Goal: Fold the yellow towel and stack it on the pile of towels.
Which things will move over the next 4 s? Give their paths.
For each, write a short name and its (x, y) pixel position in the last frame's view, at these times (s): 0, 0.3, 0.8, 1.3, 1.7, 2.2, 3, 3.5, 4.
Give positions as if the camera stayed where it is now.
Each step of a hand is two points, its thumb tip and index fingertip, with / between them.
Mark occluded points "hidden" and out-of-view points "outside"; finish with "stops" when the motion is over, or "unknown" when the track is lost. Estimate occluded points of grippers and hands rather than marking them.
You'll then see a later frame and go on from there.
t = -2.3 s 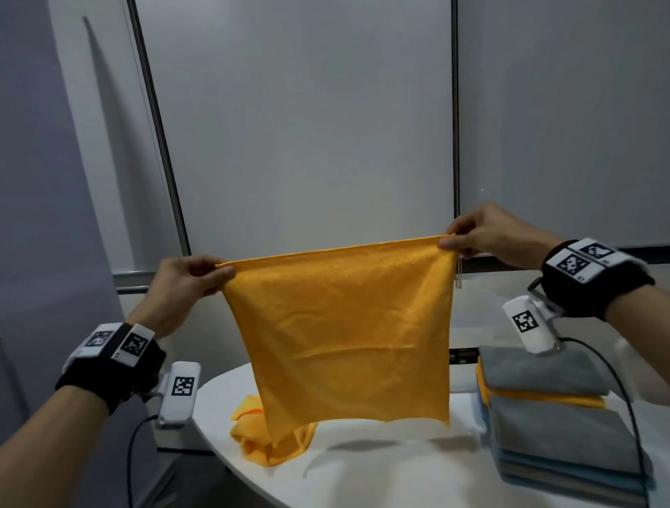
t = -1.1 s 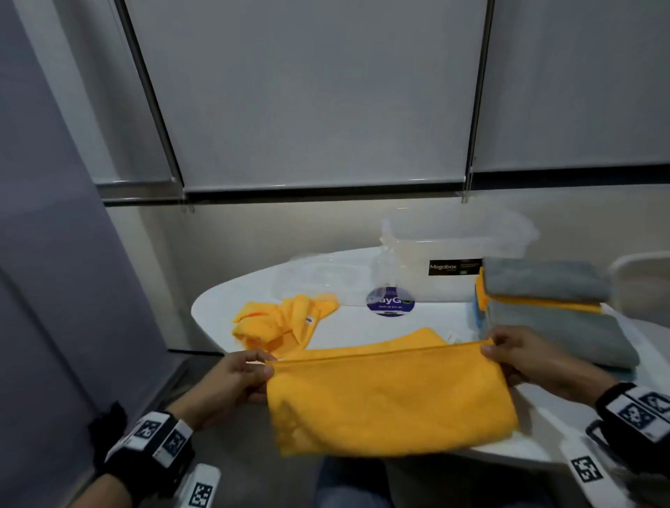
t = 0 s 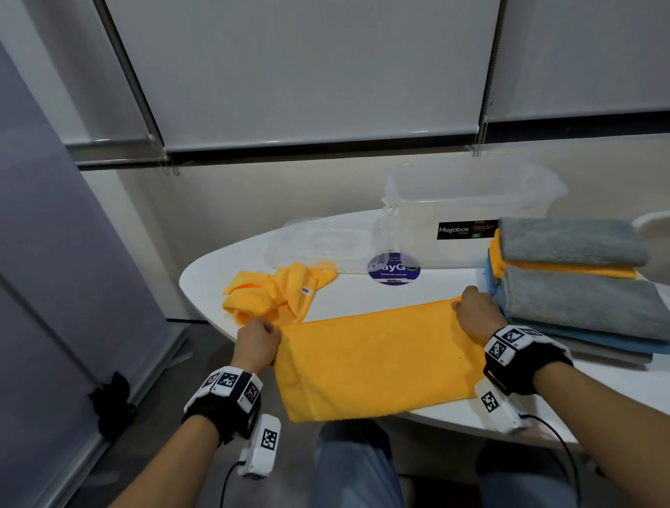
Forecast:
yellow towel: (377, 359) (378, 357) (386, 356) (364, 309) (357, 277) (383, 229) (401, 240) (390, 179) (408, 353)
left hand: (274, 331)/(270, 343) (275, 334)/(273, 326) (392, 292)/(394, 253) (379, 179)/(383, 166) (330, 137)/(327, 132) (299, 108)/(298, 108) (305, 108)/(305, 97) (313, 116)/(316, 118) (353, 330)/(351, 330)
right hand: (459, 301)/(467, 306) (452, 297)/(464, 307) (407, 285)/(414, 269) (398, 220)/(400, 203) (419, 177)/(411, 168) (449, 79)/(445, 78) (461, 72)/(455, 72) (476, 82)/(467, 91) (451, 315)/(450, 322)

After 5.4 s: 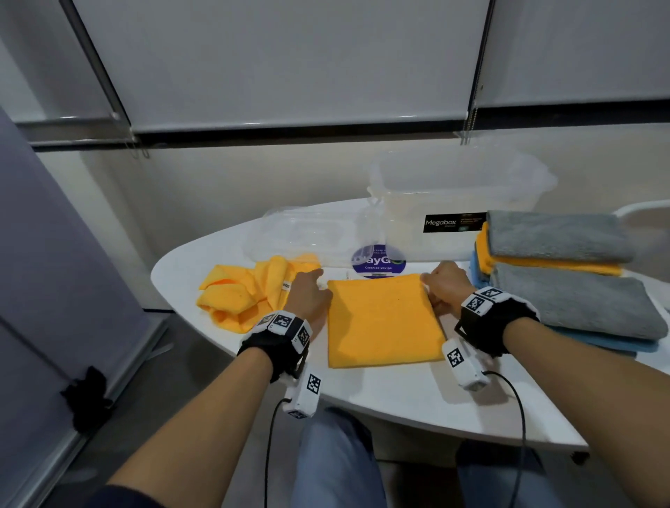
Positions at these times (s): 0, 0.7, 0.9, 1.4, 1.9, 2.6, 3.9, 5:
yellow towel: (383, 320) (376, 311) (377, 310) (379, 313) (376, 301) (379, 304) (546, 280) (547, 288)
left hand: (328, 293)/(320, 272) (363, 367)/(371, 332) (340, 353)/(371, 333) (341, 310)/(338, 317) (340, 289)/(330, 292) (336, 295)/(322, 290) (514, 247)/(501, 239) (553, 294)/(536, 302)
right hand: (424, 276)/(430, 286) (416, 360)/(406, 332) (425, 349)/(419, 348) (404, 325)/(411, 308) (401, 288)/(420, 292) (415, 291)/(424, 287) (630, 253)/(642, 264) (590, 299)/(627, 304)

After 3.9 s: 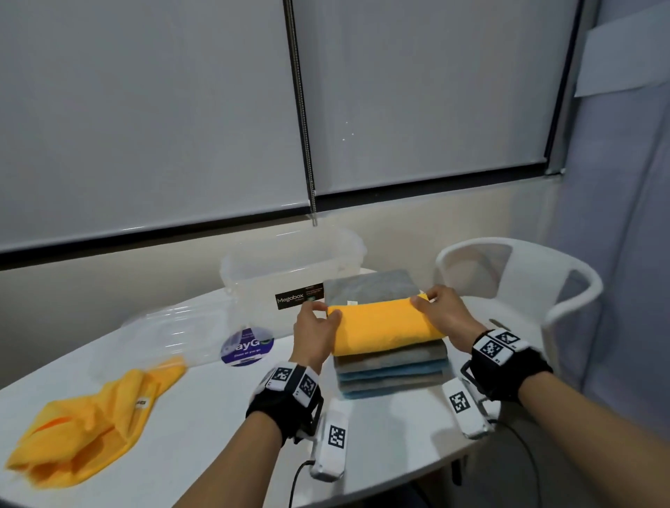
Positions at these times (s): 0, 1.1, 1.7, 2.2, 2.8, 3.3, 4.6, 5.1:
yellow towel: (92, 424) (92, 424) (92, 424) (92, 424) (113, 429) (122, 359) (205, 292) (131, 337)
left hand: (336, 309)/(328, 305) (372, 340)/(366, 350) (355, 326)/(359, 311) (126, 388)/(133, 376) (98, 421)/(111, 408) (83, 292)/(91, 285) (123, 267)/(117, 274) outside
right hand: (413, 295)/(423, 301) (398, 337)/(414, 336) (385, 311)/(392, 319) (183, 405)/(190, 411) (133, 446)/(147, 399) (110, 332)/(113, 335) (185, 171)/(195, 179) (229, 195)/(240, 197)

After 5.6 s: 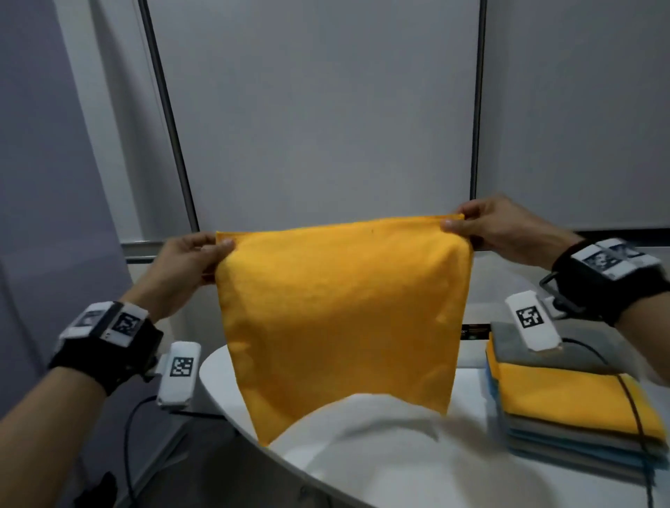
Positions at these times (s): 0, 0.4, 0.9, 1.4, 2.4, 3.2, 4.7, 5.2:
yellow towel: (343, 314) (343, 319) (359, 427) (372, 445) (368, 442) (374, 429) (386, 368) (378, 296)
left hand: (231, 244)/(238, 249) (230, 252)/(239, 253) (249, 423)/(247, 433) (272, 411)/(273, 419) (281, 407)/(275, 413) (381, 376)/(386, 337) (315, 268)/(320, 267) (318, 263)/(323, 263)
right hand: (444, 223)/(443, 233) (434, 232)/(430, 236) (445, 381)/(442, 390) (441, 393)/(450, 405) (434, 389)/(450, 395) (388, 378)/(396, 357) (411, 258)/(415, 259) (426, 247)/(423, 253)

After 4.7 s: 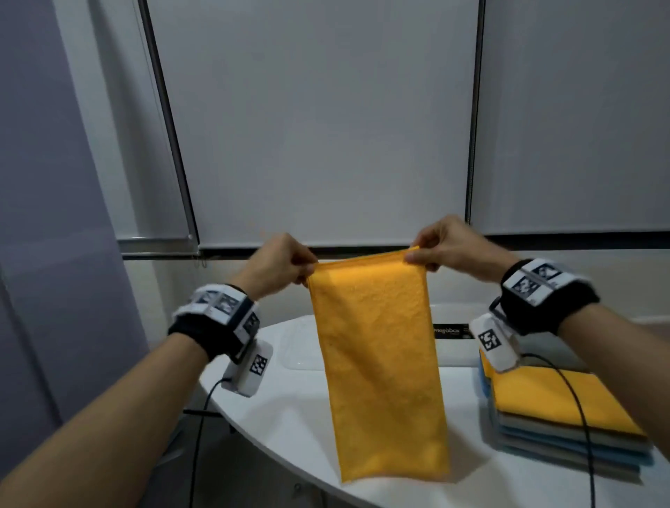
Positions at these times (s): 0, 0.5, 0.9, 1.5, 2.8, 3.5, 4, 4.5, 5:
yellow towel: (381, 367) (375, 295) (387, 445) (385, 423) (373, 413) (346, 408) (344, 403) (363, 415) (375, 415)
left hand: (313, 267)/(318, 267) (316, 262)/(321, 262) (332, 422)/(335, 424) (336, 393)/(348, 386) (334, 387)/(337, 365) (332, 403)/(315, 384) (340, 421)/(340, 413) (339, 444)/(347, 442) (348, 410)/(342, 410)
right hand: (407, 259)/(411, 260) (422, 248)/(419, 254) (421, 408)/(423, 418) (409, 383)/(418, 392) (431, 380)/(432, 381) (383, 447)/(376, 428) (354, 449)/(353, 418) (389, 424)/(399, 428) (395, 419)/(404, 414)

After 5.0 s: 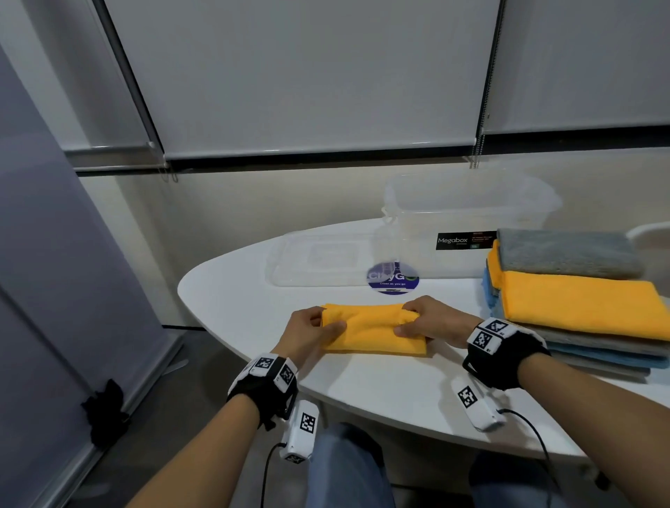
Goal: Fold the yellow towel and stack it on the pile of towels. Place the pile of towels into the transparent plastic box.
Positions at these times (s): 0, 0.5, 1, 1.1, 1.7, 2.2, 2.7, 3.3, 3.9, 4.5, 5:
yellow towel: (373, 329) (374, 320) (375, 322) (375, 321) (406, 269) (589, 221) (581, 296) (583, 298) (568, 303) (576, 306) (594, 291)
left hand: (344, 325)/(337, 325) (336, 300)/(328, 304) (335, 303)/(321, 302) (335, 302)/(317, 305) (361, 248)/(351, 259) (523, 193)/(504, 189) (518, 266)/(500, 264) (583, 307)/(565, 308) (569, 325)/(565, 305) (619, 364)/(571, 304) (529, 234)/(528, 247)
right hand: (394, 331)/(404, 327) (400, 301)/(410, 311) (401, 306)/(414, 303) (400, 306)/(413, 302) (440, 242)/(461, 245) (648, 197)/(652, 201) (640, 273)/(654, 275) (617, 305)/(613, 311) (606, 310)/(599, 317) (618, 326)/(597, 313) outside

